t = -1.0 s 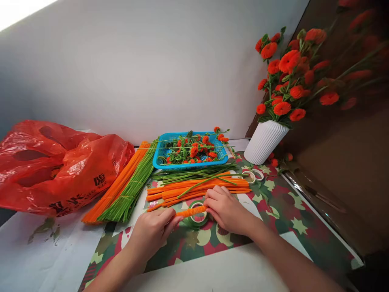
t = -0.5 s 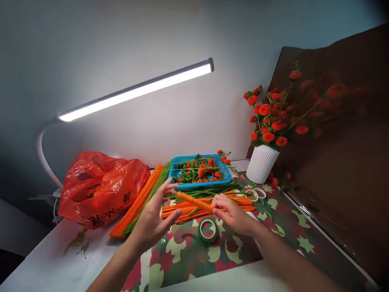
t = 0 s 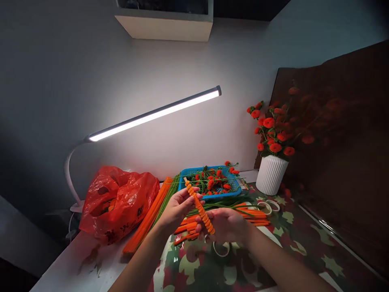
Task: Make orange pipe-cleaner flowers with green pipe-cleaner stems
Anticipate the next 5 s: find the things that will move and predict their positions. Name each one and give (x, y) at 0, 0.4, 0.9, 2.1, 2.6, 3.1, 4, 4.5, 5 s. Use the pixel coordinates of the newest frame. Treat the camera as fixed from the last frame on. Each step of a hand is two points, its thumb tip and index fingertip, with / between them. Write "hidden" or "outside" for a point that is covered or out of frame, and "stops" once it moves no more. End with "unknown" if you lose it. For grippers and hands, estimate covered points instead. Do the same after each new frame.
coiled orange pipe cleaner: (200, 208) (204, 213) (209, 213) (199, 204) (201, 206) (205, 208) (218, 237) (222, 229) (223, 234)
thin wooden stick: (199, 207) (203, 211) (208, 211) (198, 202) (200, 205) (204, 207) hidden hidden hidden
left hand: (195, 197)/(197, 190) (204, 205)/(202, 203) (207, 208)/(211, 206) (199, 200)/(201, 201) (200, 206)/(203, 206) (205, 208)/(209, 211) (218, 246)/(221, 248) (221, 238)/(223, 239) (224, 247)/(225, 241)
right hand: (211, 215)/(203, 227) (204, 214)/(202, 226) (208, 212)/(206, 225) (211, 204)/(204, 233) (211, 216)/(212, 235) (210, 214)/(204, 227) (215, 225)/(211, 221) (223, 218)/(224, 219) (227, 222)/(229, 227)

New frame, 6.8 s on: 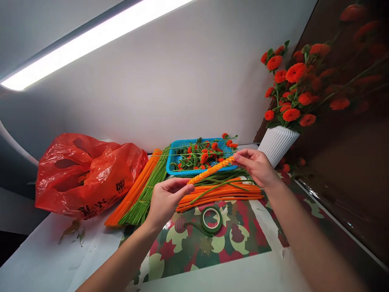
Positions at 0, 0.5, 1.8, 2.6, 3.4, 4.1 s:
coiled orange pipe cleaner: (211, 171) (207, 176) (194, 191) (192, 189) (188, 183) (185, 179)
left hand: (195, 185)/(193, 182) (191, 184)/(188, 182) (185, 180)/(171, 195) (194, 192)/(194, 187) (186, 182)/(189, 174) (187, 179)/(183, 179)
right hand: (234, 156)/(235, 157) (226, 175)/(227, 170) (203, 197)/(211, 208) (197, 192)/(192, 204) (196, 193)/(193, 211) (191, 193)/(196, 206)

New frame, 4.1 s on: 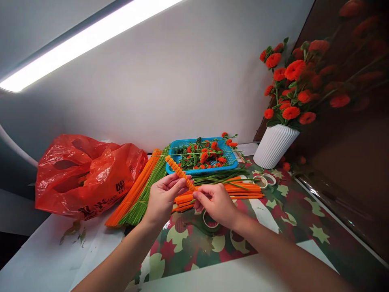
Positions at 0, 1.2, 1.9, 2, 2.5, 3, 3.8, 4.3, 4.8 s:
coiled orange pipe cleaner: (185, 178) (168, 190) (181, 198) (183, 199) (187, 205) (184, 201) (166, 191) (148, 182) (144, 174)
thin wooden stick: hidden hidden (176, 193) (178, 194) (180, 194) (181, 195) (169, 196) (175, 209) (191, 210)
left hand: (186, 179)/(183, 178) (140, 165)/(146, 169) (170, 175)/(177, 187) (173, 178)/(179, 189) (181, 190)/(191, 203) (176, 178)/(180, 190) (156, 178)/(172, 187) (133, 170)/(149, 181) (142, 164)/(148, 169)
right hand: (191, 193)/(196, 206) (183, 209)/(188, 219) (181, 208)/(185, 220) (182, 207)/(187, 219) (182, 205)/(190, 216) (181, 205)/(190, 223) (179, 213)/(189, 230) (183, 218)/(190, 231) (211, 211)/(217, 208)

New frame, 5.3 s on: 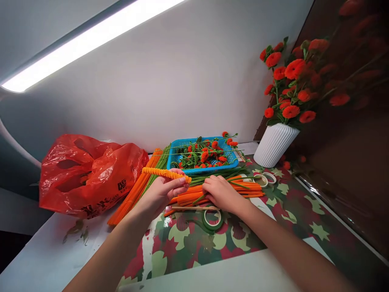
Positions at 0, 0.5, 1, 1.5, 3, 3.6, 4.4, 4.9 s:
coiled orange pipe cleaner: (167, 174) (170, 176) (167, 178) (167, 179) (170, 186) (178, 178) stops
green pipe cleaner: (204, 193) (231, 163) (216, 177) (213, 178) (209, 186) (209, 179) stops
left hand: (186, 179)/(182, 175) (189, 180)/(185, 173) (190, 180)/(184, 175) (191, 182)/(187, 176) (196, 187)/(192, 182) (180, 171)/(182, 172) (179, 171)/(181, 171) (182, 172)/(184, 172)
right hand: (207, 194)/(206, 196) (230, 165)/(225, 165) (211, 178)/(208, 183) (210, 178)/(208, 182) (208, 187)/(205, 193) (211, 180)/(210, 187) (216, 179)/(218, 187) (217, 181)/(218, 189)

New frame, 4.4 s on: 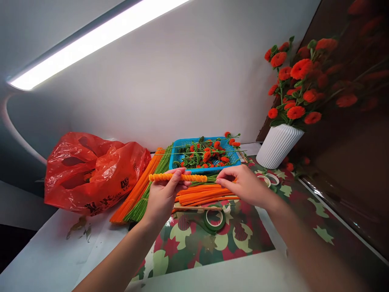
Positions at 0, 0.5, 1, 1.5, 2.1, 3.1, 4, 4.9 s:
green pipe cleaner: (212, 179) (213, 181) (213, 183) (212, 185) (210, 182) (206, 183) (193, 186) (183, 186)
left hand: (182, 170)/(184, 171) (185, 171)/(187, 172) (186, 172)/(189, 174) (185, 172)/(187, 172) (180, 169)/(183, 169) (193, 177)/(193, 175) (199, 184)/(200, 182) (200, 185)/(200, 183)
right hand: (219, 179)/(220, 187) (219, 181)/(221, 190) (218, 183)/(220, 191) (216, 186)/(216, 192) (219, 184)/(222, 193) (215, 185)/(217, 192) (209, 191)/(211, 200) (211, 190)/(215, 202)

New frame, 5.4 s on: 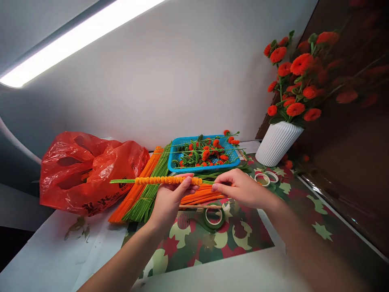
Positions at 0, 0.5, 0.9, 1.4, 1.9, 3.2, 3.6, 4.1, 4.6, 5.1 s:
coiled orange pipe cleaner: (169, 180) (174, 183) (174, 182) (178, 180) (186, 168) (205, 191) (206, 193) (201, 184) (204, 189) (201, 182)
green pipe cleaner: (172, 181) (169, 182) (166, 181) (181, 181) (187, 168) (208, 178) (207, 179) (205, 175) (204, 180) (206, 173)
left hand: (192, 177)/(193, 176) (198, 182)/(198, 180) (196, 179)/(196, 177) (193, 177)/(189, 176) (158, 163)/(162, 162) (201, 189)/(202, 181) (201, 189)/(201, 182) (199, 184)/(194, 168) (199, 189)/(201, 179) (195, 184)/(196, 174)
right hand: (213, 185)/(220, 197) (213, 189)/(226, 197) (210, 187)/(215, 198) (210, 170)/(209, 171) (223, 157)/(222, 159) (223, 169)/(208, 170) (219, 175)/(207, 175) (215, 171)/(211, 173) (211, 178)/(208, 184) (213, 174)/(207, 173)

